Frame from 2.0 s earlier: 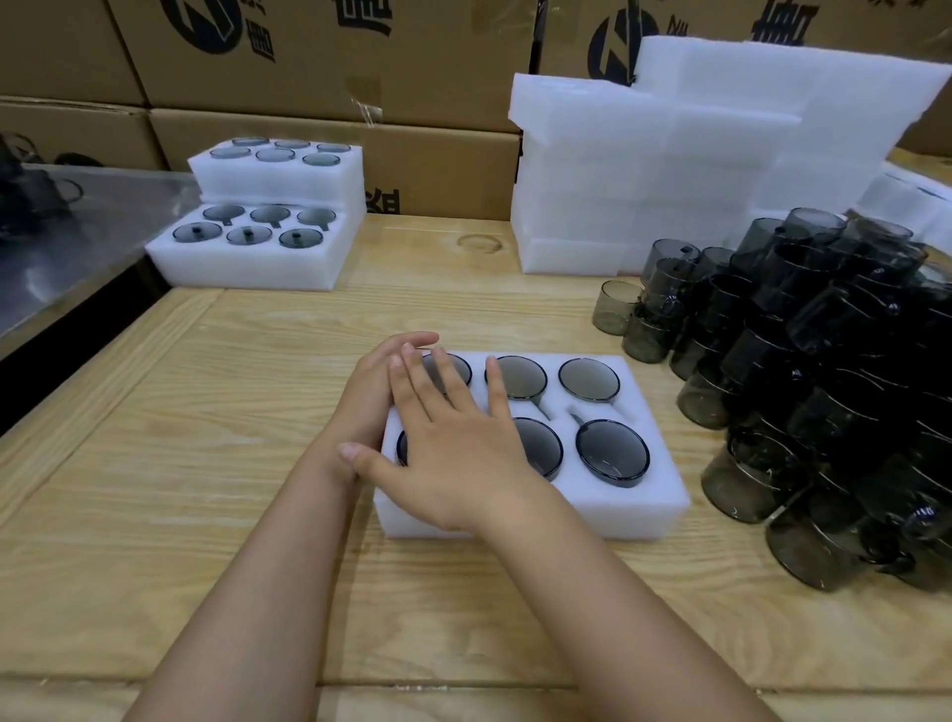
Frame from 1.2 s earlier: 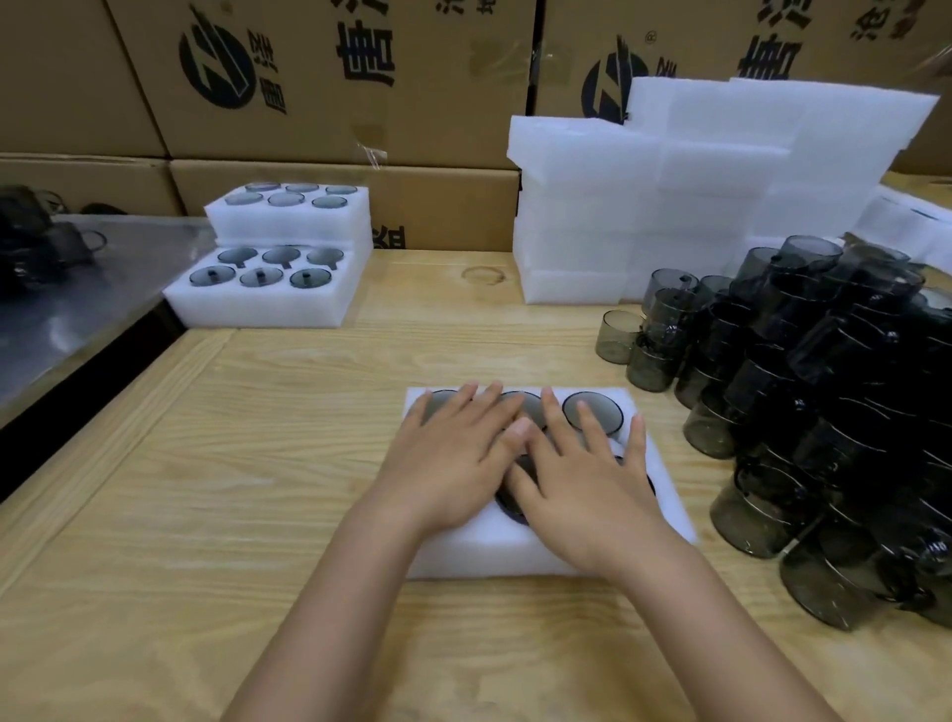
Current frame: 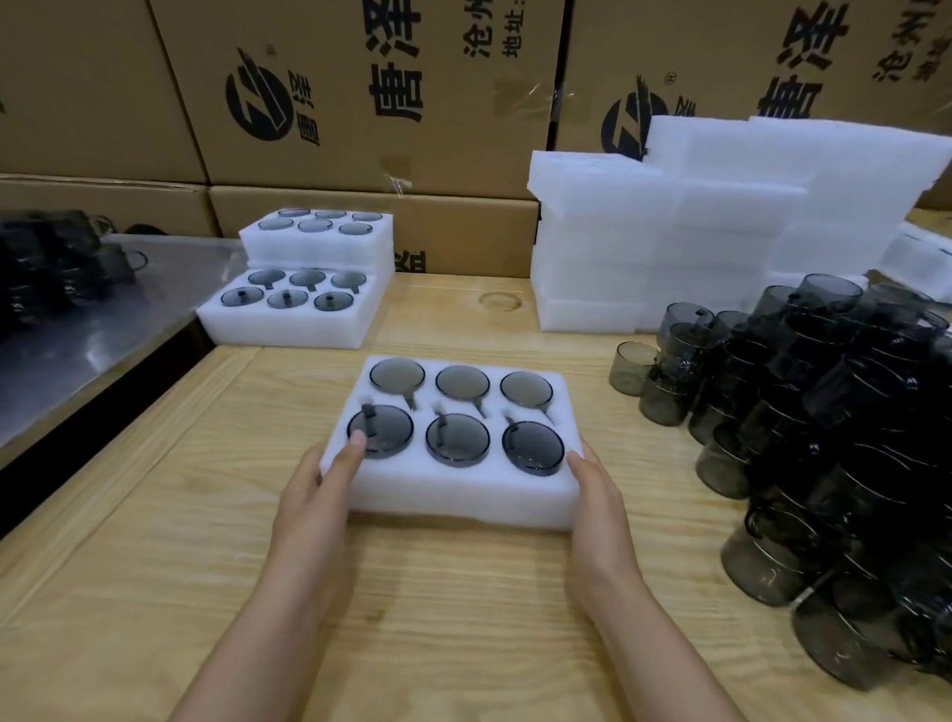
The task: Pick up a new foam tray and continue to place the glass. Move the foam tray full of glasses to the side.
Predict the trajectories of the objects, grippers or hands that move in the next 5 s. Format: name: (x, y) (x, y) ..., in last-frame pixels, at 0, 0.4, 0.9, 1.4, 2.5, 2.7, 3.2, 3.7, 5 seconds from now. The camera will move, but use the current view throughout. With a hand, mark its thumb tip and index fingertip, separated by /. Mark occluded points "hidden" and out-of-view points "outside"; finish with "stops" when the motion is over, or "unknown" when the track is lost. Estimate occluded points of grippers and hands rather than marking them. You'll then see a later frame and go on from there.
white foam tray: (454, 439) (406, 371) (270, 256) (277, 274) stops
white foam tray: (607, 183) (607, 183) (607, 183) (607, 183) (600, 183) (565, 154) (444, 377) (504, 458) (525, 486)
left hand: (354, 429)/(364, 426) (318, 373)/(322, 375) (216, 224)/(216, 249) (281, 260)/(199, 281) (589, 207)/(581, 172) (598, 207)/(589, 177) (569, 410)/(541, 421) (455, 383)/(449, 354) (440, 432)/(441, 379)
right hand: (565, 455)/(543, 422) (522, 410)/(520, 389) (444, 461)/(433, 452) (449, 473)/(439, 459) (445, 470)/(439, 482) (443, 465)/(431, 467) (630, 406)/(610, 380) (593, 453)/(584, 463) (655, 339)/(671, 331)

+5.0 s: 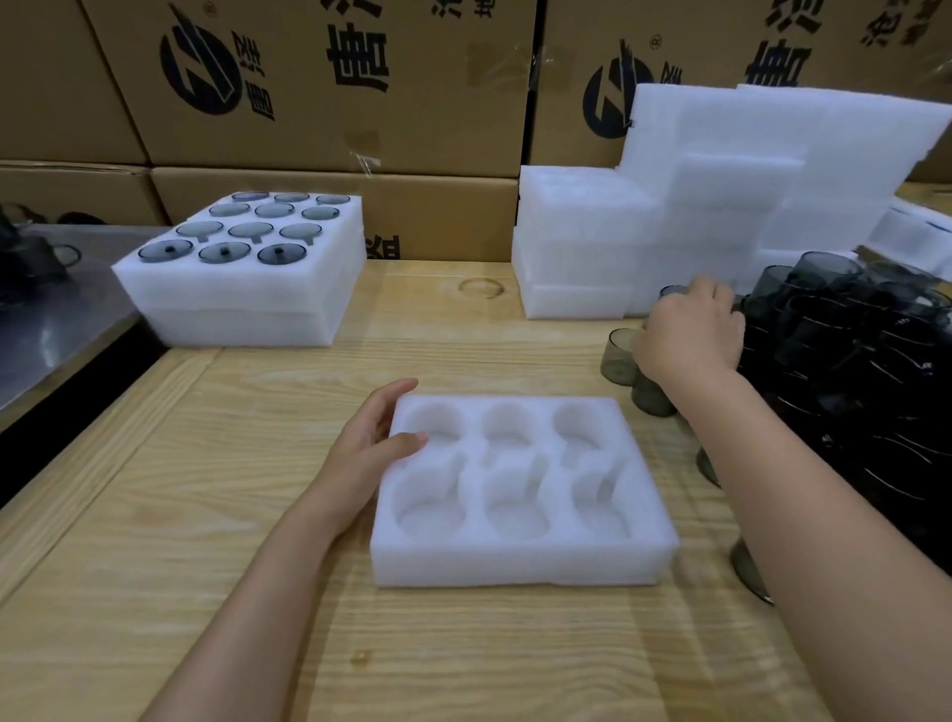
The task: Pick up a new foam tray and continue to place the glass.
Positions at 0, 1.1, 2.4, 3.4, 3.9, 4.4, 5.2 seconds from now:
smoky glass cup: (678, 320) (579, 429) stops
smoky glass cup: (679, 307) (679, 307) (677, 307) (590, 370) (507, 409) (501, 419) (502, 421)
right hand: (652, 327)/(667, 317) (543, 422)/(550, 403) (664, 331)/(663, 331) (564, 376)/(581, 313) (496, 430)/(464, 357) (468, 385)/(461, 360) (431, 426)/(469, 375)

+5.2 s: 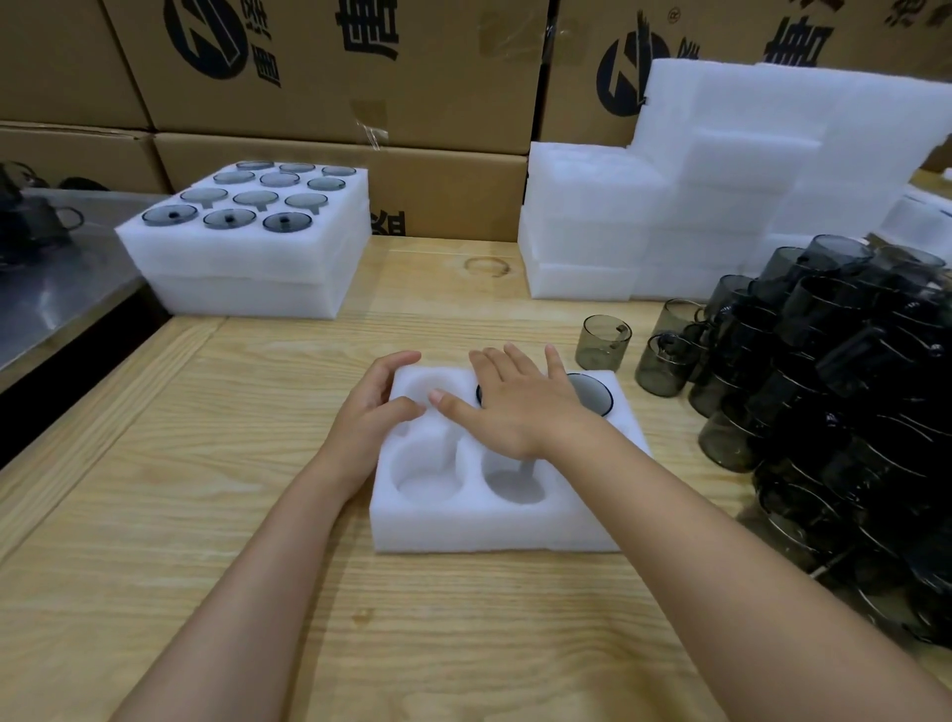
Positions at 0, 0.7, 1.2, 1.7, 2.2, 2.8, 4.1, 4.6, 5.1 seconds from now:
smoky glass cup: (602, 342) (593, 341) (567, 344) (452, 333) (421, 385) (431, 391) (431, 402) stops
smoky glass cup: (665, 365) (665, 365) (665, 365) (665, 365) (665, 365) (665, 365) (667, 377) (662, 412) (637, 443)
left hand: (419, 409)/(427, 356) (415, 413)/(425, 360) (415, 412)/(425, 359) (382, 350)/(426, 352) (388, 344)/(438, 358) (399, 367)/(431, 360) (421, 389)/(429, 359) (413, 400)/(426, 365) (405, 404)/(421, 370)
right hand: (435, 396)/(474, 349) (606, 337)/(575, 299) (562, 344)/(555, 320) (430, 310)/(460, 291) (390, 374)/(424, 336) (401, 392)/(414, 356) (661, 384)/(648, 384) (645, 405)/(668, 425) (596, 440)/(616, 416)

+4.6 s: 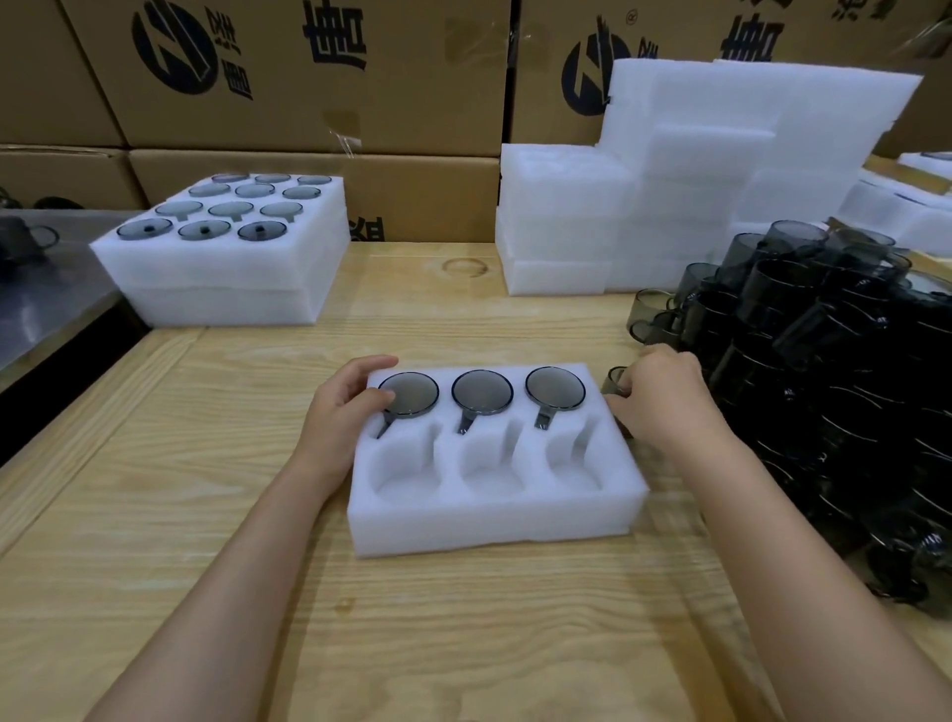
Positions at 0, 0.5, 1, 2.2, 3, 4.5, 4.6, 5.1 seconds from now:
smoky glass cup: (631, 396) (600, 423) (582, 445) hidden (575, 453) stops
smoky glass cup: (817, 335) (817, 335) (817, 335) (817, 335) (823, 338) (488, 453) (488, 453) (488, 462)
right hand: (616, 391)/(637, 408) (563, 423)/(580, 399) (536, 453)/(550, 399) (504, 418)/(523, 370) (814, 340)/(856, 328) (505, 483)/(516, 485) (492, 484)/(508, 491) (414, 390)/(436, 354)

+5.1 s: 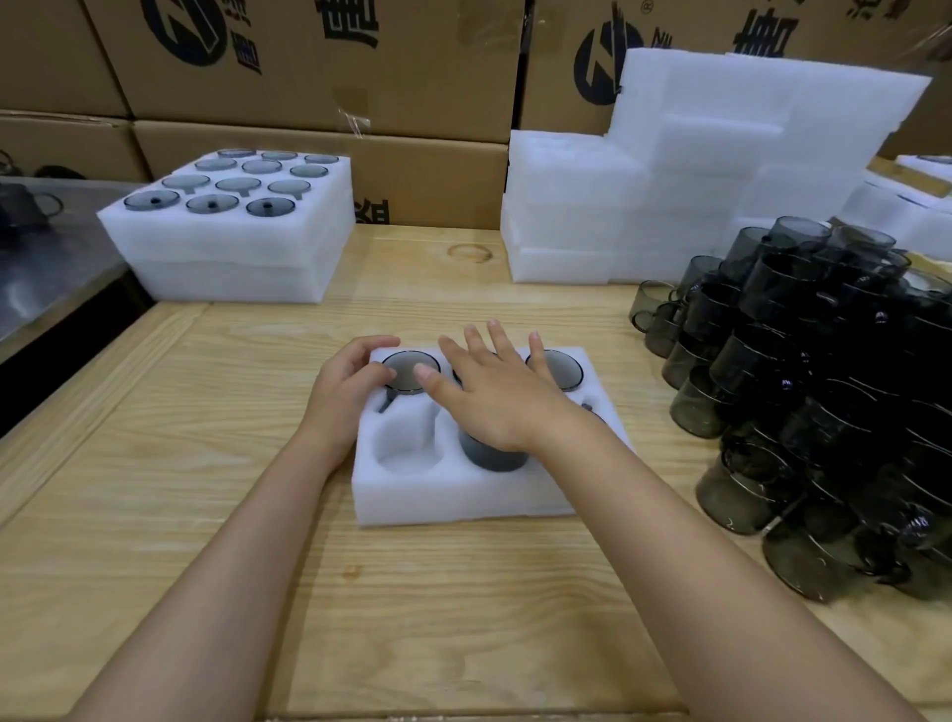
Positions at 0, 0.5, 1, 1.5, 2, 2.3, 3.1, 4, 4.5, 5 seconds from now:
smoky glass cup: (778, 286) (778, 286) (778, 286) (780, 281) (774, 278) (628, 294) (408, 414) (406, 435) (405, 434) (413, 441)
left hand: (389, 375)/(405, 345) (392, 374)/(404, 343) (395, 368)/(402, 341) (390, 370)/(402, 342) (392, 369)/(404, 342) (391, 369)/(404, 342) (396, 366)/(400, 352) (388, 366)/(402, 343) (379, 344)/(391, 317) (424, 367)/(417, 327)
right hand: (423, 367)/(443, 334) (428, 381)/(440, 341) (555, 341)/(573, 301) (760, 306)/(800, 270) (768, 287)/(781, 285) (614, 315)/(635, 305) (441, 418)/(359, 377) (442, 424)/(350, 432) (415, 415)/(385, 352) (456, 380)/(463, 343)

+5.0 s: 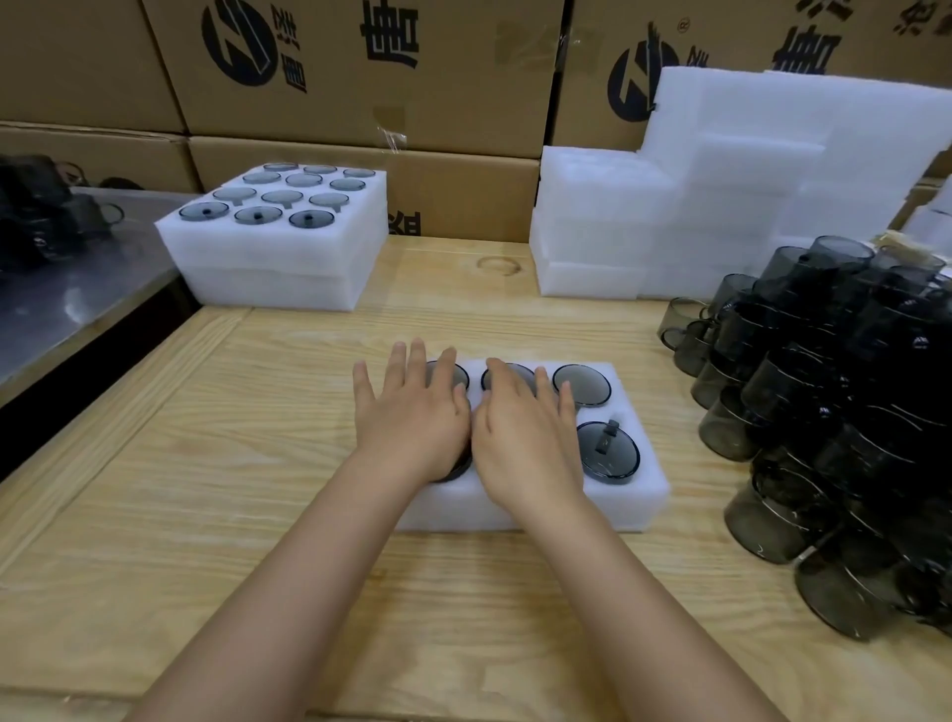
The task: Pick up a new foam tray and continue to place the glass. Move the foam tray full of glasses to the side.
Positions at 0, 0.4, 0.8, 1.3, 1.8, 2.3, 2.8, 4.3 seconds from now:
white foam tray: (521, 444) (519, 443) (519, 444) (516, 436) (339, 358) (221, 331) (236, 323) (233, 320)
smoky glass cup: (582, 387) (582, 387) (582, 387) (582, 384) (408, 316) (296, 294) (307, 289) (310, 286)
smoky glass cup: (509, 383) (509, 383) (509, 383) (513, 380) (347, 318) (236, 295) (252, 287) (255, 284)
smoky glass cup: (443, 381) (443, 381) (443, 381) (441, 375) (284, 317) (174, 295) (199, 282) (200, 279)
smoky glass cup: (605, 451) (605, 451) (602, 449) (598, 447) (407, 357) (281, 330) (284, 325) (286, 321)
smoky glass cup: (519, 450) (519, 450) (519, 450) (510, 441) hidden hidden hidden (223, 318)
smoky glass cup: (439, 450) (438, 447) (435, 444) (430, 435) (261, 362) (138, 333) (158, 314) (160, 313)
left hand: (452, 378)/(446, 339) (453, 369)/(428, 332) (527, 432)/(527, 375) (556, 496)/(528, 443) (378, 398)/(360, 363) (239, 363)/(242, 323) (225, 351)/(249, 308) (508, 409)/(492, 372)
right hand: (484, 392)/(491, 356) (499, 382)/(497, 359) (552, 411)/(585, 369) (607, 410)/(623, 380) (567, 428)/(573, 390) (556, 436)/(564, 393) (556, 437)/(564, 393) (572, 217)/(581, 186)

